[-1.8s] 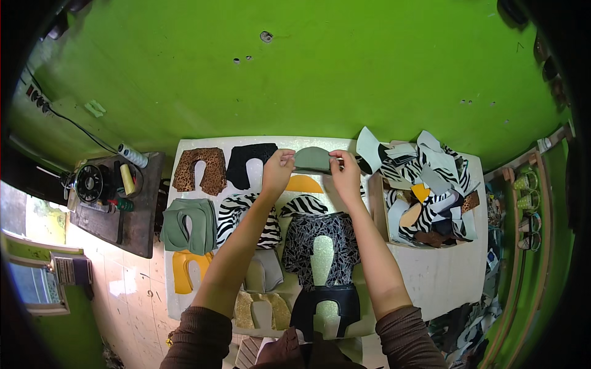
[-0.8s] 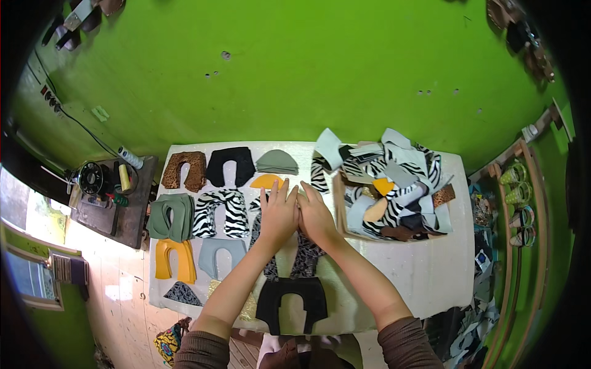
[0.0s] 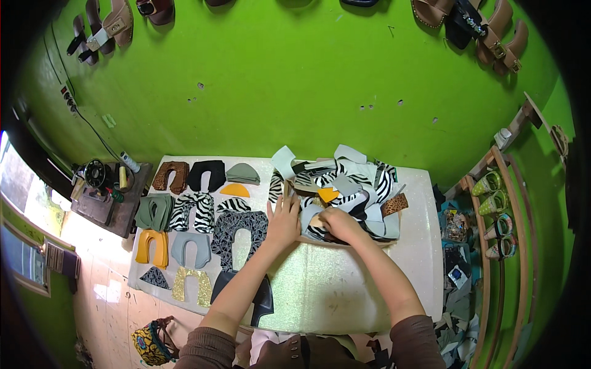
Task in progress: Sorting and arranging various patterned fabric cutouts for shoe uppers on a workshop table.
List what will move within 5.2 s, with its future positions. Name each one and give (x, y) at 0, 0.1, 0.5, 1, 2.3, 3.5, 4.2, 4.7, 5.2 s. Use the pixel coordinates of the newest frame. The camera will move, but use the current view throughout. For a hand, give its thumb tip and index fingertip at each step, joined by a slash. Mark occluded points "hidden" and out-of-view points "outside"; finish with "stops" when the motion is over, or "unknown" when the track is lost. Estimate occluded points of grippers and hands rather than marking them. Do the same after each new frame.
pale grey fabric cutouts: (309, 212) (308, 212) (306, 209) (324, 195) (352, 190) stops
left hand: (297, 221)/(297, 201) (293, 221)/(293, 199) (291, 223)/(292, 203) (296, 219)/(295, 198) (303, 201)/(298, 203) (283, 202)/(284, 199) (297, 205)/(297, 200) (308, 205)/(300, 198) (313, 207)/(307, 193)
right hand: (324, 223)/(322, 218) (319, 225)/(315, 217) (312, 234)/(306, 216) (328, 208)/(330, 206) (362, 188)/(365, 183) (311, 222)/(312, 216) (325, 206)/(324, 202) (327, 208)/(327, 205) (329, 211)/(328, 206)

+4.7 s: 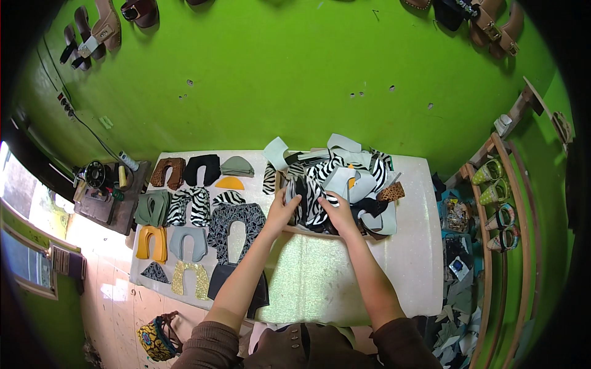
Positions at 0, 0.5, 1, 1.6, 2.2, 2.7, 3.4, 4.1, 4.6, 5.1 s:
zebra-print half-round cutout: (307, 199) (312, 198) (308, 200) (305, 214) (301, 218) (278, 224) (236, 222) (233, 194) (237, 199) (235, 199)
left hand: (301, 196)/(293, 189) (305, 198)/(298, 183) (291, 198)/(289, 193) (310, 210)/(278, 193) (290, 212)/(266, 194) (264, 224)/(267, 215) (229, 227)/(230, 215) (223, 197)/(223, 187) (229, 208)/(226, 198) (226, 201)/(227, 199)
right hand: (319, 199)/(320, 195) (321, 201)/(320, 196) (327, 202)/(336, 179) (315, 220)/(316, 212) (312, 223)/(314, 216) (280, 235)/(289, 210) (242, 232)/(250, 212) (248, 192)/(249, 185) (247, 202)/(249, 193) (247, 208)/(244, 193)

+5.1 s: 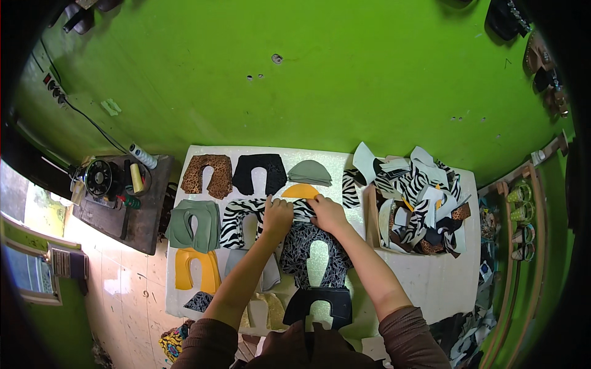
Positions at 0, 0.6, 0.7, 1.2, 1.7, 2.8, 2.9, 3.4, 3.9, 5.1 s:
zebra-print half-round cutout: hidden hidden hidden (384, 219) (382, 212) (401, 234) (405, 237) (406, 237) (402, 241) (393, 254)
left hand: (288, 211)/(288, 208) (287, 216)/(288, 210) (286, 216)/(289, 209) (311, 240)/(315, 229) (343, 242)/(347, 228) (391, 226)/(387, 215) (400, 228)/(390, 216) (404, 235)/(400, 225) (399, 240)/(394, 229) (391, 239)/(392, 226)
right hand: (315, 219)/(312, 202) (316, 215)/(316, 203) (318, 213)/(317, 204) (327, 240)/(325, 233) (378, 228)/(384, 216) (407, 235)/(394, 239) (410, 237)/(397, 243) (417, 240)/(402, 241) (417, 236)/(409, 232) (397, 250)/(389, 241)

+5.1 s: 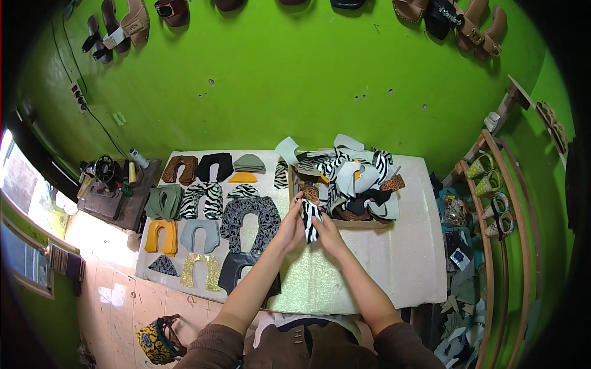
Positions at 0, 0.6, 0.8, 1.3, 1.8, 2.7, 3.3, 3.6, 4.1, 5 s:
zebra-print half-round cutout: (310, 220) (264, 224) (259, 222) (250, 205) (252, 195) (247, 194) stops
zebra-print half-round cutout: hidden hidden hidden hidden hidden hidden hidden hidden (340, 167) (296, 176)
left hand: (299, 201)/(306, 194) (258, 204)/(263, 208) (249, 205)/(255, 209) (240, 201)/(243, 195) (240, 195)/(241, 189) (245, 202)/(249, 195) (313, 197)/(315, 190) (322, 196)/(322, 192) (327, 204)/(329, 200) (289, 187)/(293, 189)
right hand: (314, 216)/(310, 212) (257, 238)/(268, 215) (251, 238)/(261, 213) (257, 206)/(257, 198) (259, 194)/(260, 188) (261, 212)/(250, 198) (328, 203)/(326, 192) (337, 189)/(340, 182) (349, 169)/(351, 170) (315, 204)/(324, 194)

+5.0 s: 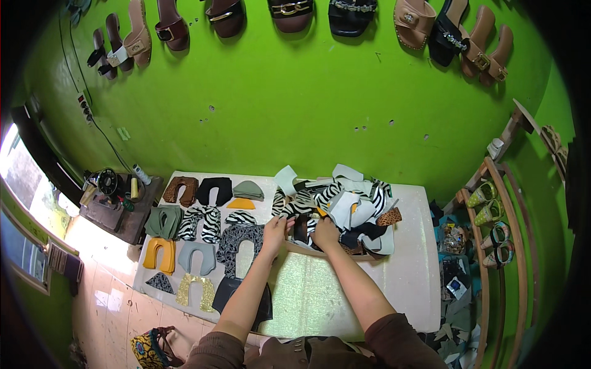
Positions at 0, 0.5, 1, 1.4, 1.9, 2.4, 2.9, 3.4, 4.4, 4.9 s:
zebra-print half-round cutout: (292, 207) (292, 207) (293, 203) (297, 207) (312, 219) (315, 224) (295, 233) (255, 221) (243, 221) (244, 218)
left hand: (285, 217)/(289, 220) (280, 219)/(286, 221) (282, 212)/(288, 213) (279, 214)/(285, 213) (305, 223)/(310, 223) (311, 228)/(315, 226) (292, 238)/(294, 232) (242, 226)/(244, 222) (231, 223)/(234, 217) (239, 233)/(239, 220)
right hand: (311, 233)/(320, 223) (306, 246)/(313, 229) (307, 233)/(308, 220) (318, 220)/(320, 216) (325, 219)/(324, 213) (326, 225)/(323, 208) (304, 230)/(302, 219) (269, 224)/(269, 216) (257, 224)/(256, 221) (239, 229)/(247, 217)

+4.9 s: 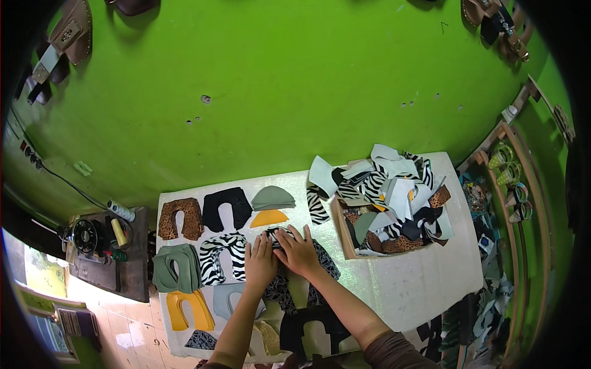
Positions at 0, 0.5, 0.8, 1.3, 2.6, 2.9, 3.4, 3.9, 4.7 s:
brown fabric cutout: hidden hidden hidden hidden (391, 217) (409, 212) hidden hidden hidden
leopard-print fabric cutout: hidden hidden hidden hidden hidden hidden (382, 225) (398, 217) (390, 215)
left hand: (274, 254)/(269, 238) (279, 261)/(274, 244) (319, 274)/(315, 259) (381, 254)/(380, 237) (381, 220)/(377, 215) (371, 227)/(376, 219) (379, 223)/(378, 224) (390, 220)/(383, 218) (383, 204)/(385, 202)
right hand: (276, 250)/(279, 232) (282, 262)/(279, 244) (322, 277)/(318, 260) (392, 237)/(388, 229) (403, 208)/(399, 198) (413, 204)/(409, 194) (400, 235)/(394, 221) (401, 230)/(397, 219) (427, 199)/(423, 197)

